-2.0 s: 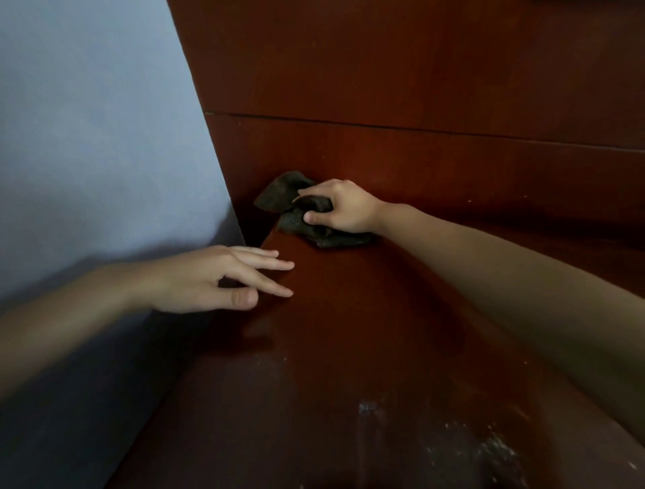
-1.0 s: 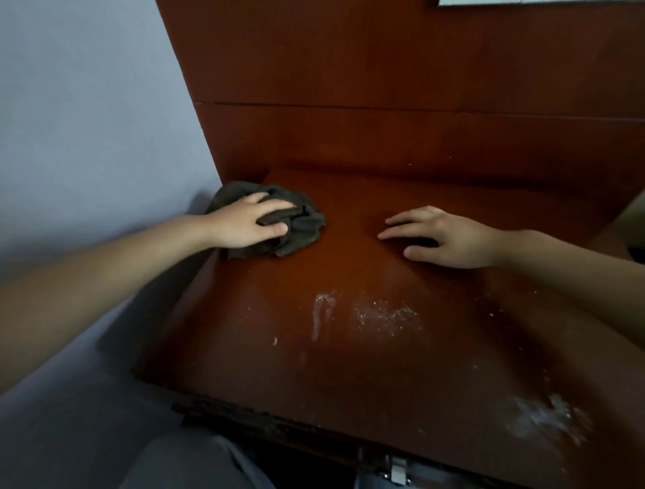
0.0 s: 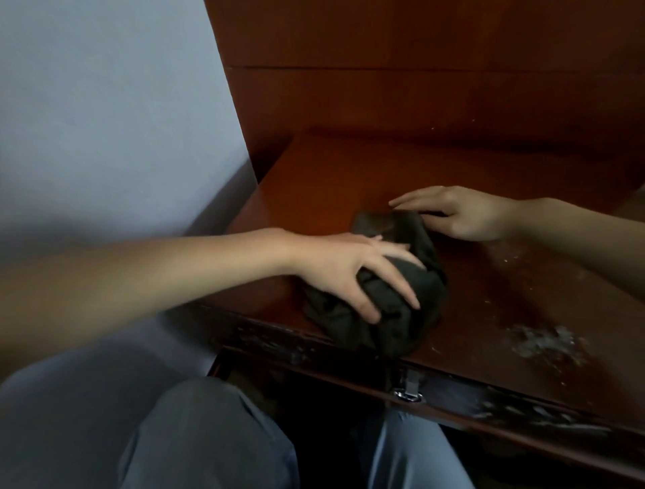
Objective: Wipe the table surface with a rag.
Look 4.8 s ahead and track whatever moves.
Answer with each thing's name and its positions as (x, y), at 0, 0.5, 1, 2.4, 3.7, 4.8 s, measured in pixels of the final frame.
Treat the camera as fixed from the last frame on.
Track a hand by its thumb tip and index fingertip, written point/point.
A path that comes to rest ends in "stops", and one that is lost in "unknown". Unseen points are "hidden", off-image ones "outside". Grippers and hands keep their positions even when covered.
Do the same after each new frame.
dark green rag: (381, 287) (236, 269) (451, 314) (403, 215) outside (388, 326)
left hand: (379, 320)/(419, 300) (224, 305)/(272, 267) (420, 352)/(458, 343) (410, 234)/(445, 199) outside (403, 382)/(428, 333)
right hand: (414, 218)/(385, 212) (416, 212)/(392, 200) (431, 202)/(406, 202) (597, 224)/(572, 204) (641, 243)/(606, 229) (458, 268)/(431, 246)

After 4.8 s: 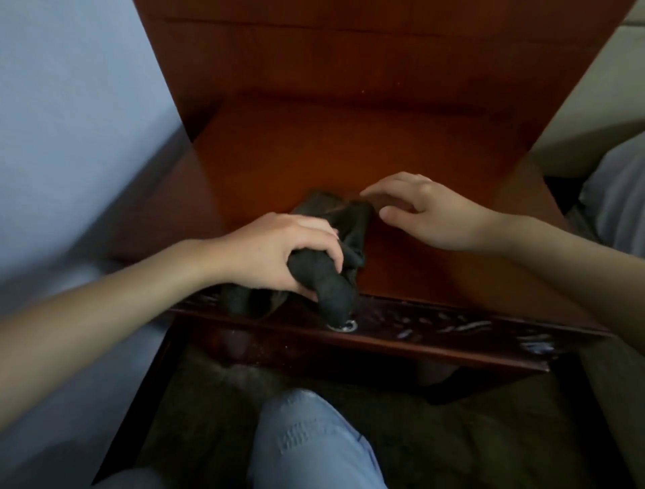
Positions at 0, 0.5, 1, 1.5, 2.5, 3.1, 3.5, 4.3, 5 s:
dark green rag: (317, 257) (179, 292) (146, 309) (259, 310) (155, 328) (209, 317) (169, 301) (262, 298) (358, 289)
left hand: (331, 301)/(353, 260) (187, 332)/(237, 283) (173, 328)/(163, 253) (286, 304)/(294, 268) (133, 293)/(100, 277) (182, 284)/(217, 273) (150, 287)/(130, 267) (277, 295)/(282, 272) (364, 288)/(382, 269)
right hand: (379, 206)/(356, 190) (305, 288)/(292, 253) (338, 304)/(322, 258) (361, 272)/(335, 243) (317, 314)/(312, 274) (230, 355)/(201, 326) (339, 301)/(321, 270) (390, 296)/(378, 258) (471, 303)/(452, 269)

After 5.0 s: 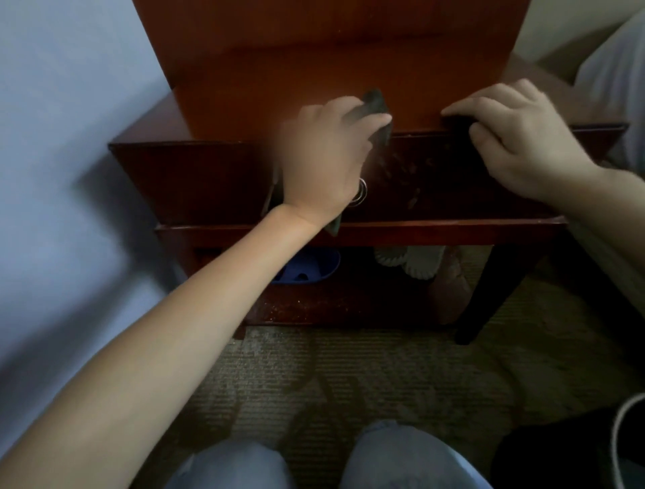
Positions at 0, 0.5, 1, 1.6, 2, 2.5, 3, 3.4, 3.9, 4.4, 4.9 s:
dark green rag: (358, 136) (510, 126) (588, 163) (531, 144) (533, 144) (402, 150) (407, 163) (425, 192) (315, 193) (495, 149) (579, 190)
left hand: (362, 124)/(378, 112) (510, 58)/(490, 33) (404, 156)/(407, 131) (327, 201)/(347, 124) (323, 203)/(338, 129) (316, 198)/(329, 122) (273, 198)/(280, 126) (274, 199)/(285, 131) (230, 200)/(228, 132) (306, 166)/(299, 102) (498, 105)/(493, 62)
right hand: (471, 124)/(446, 108) (507, 156)/(566, 60) (596, 182)/(619, 124) (508, 157)/(565, 116) (521, 162)/(525, 126) (389, 172)/(392, 127) (395, 194)/(398, 141) (418, 214)/(409, 174) (296, 211)/(275, 189) (457, 168)/(481, 135) (608, 144)/(638, 133)

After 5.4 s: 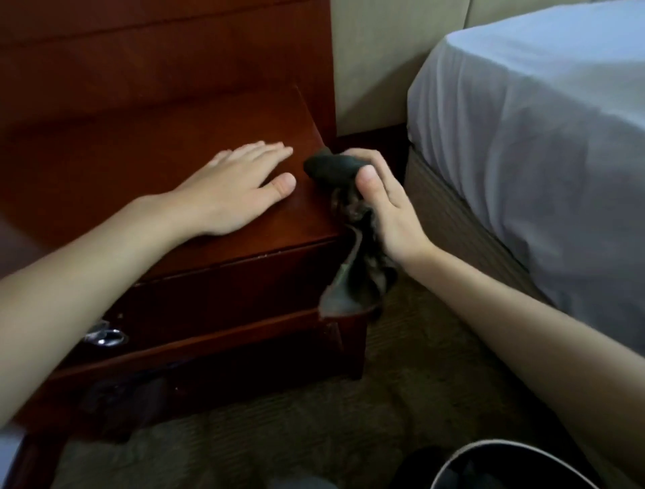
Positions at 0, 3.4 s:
dark green rag: (355, 227) (361, 198)
right hand: (352, 170)/(334, 167) (358, 178)/(357, 167)

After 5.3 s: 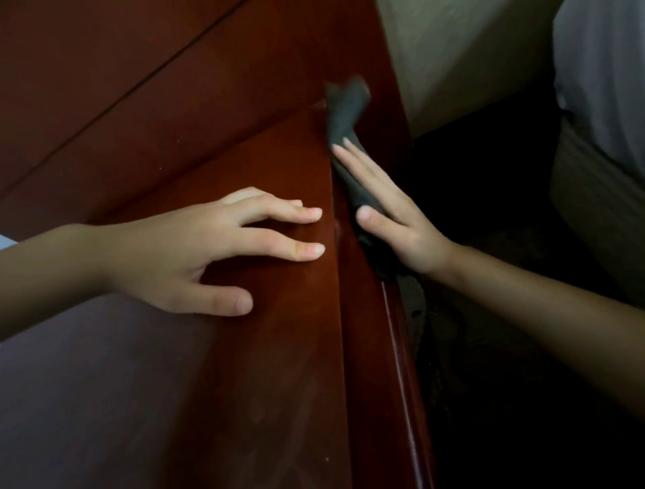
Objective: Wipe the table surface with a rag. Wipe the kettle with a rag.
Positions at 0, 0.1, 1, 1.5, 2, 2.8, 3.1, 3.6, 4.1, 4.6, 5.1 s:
dark green rag: hidden hidden (347, 146) (385, 317) (180, 373) (138, 217) hidden hidden hidden hidden hidden

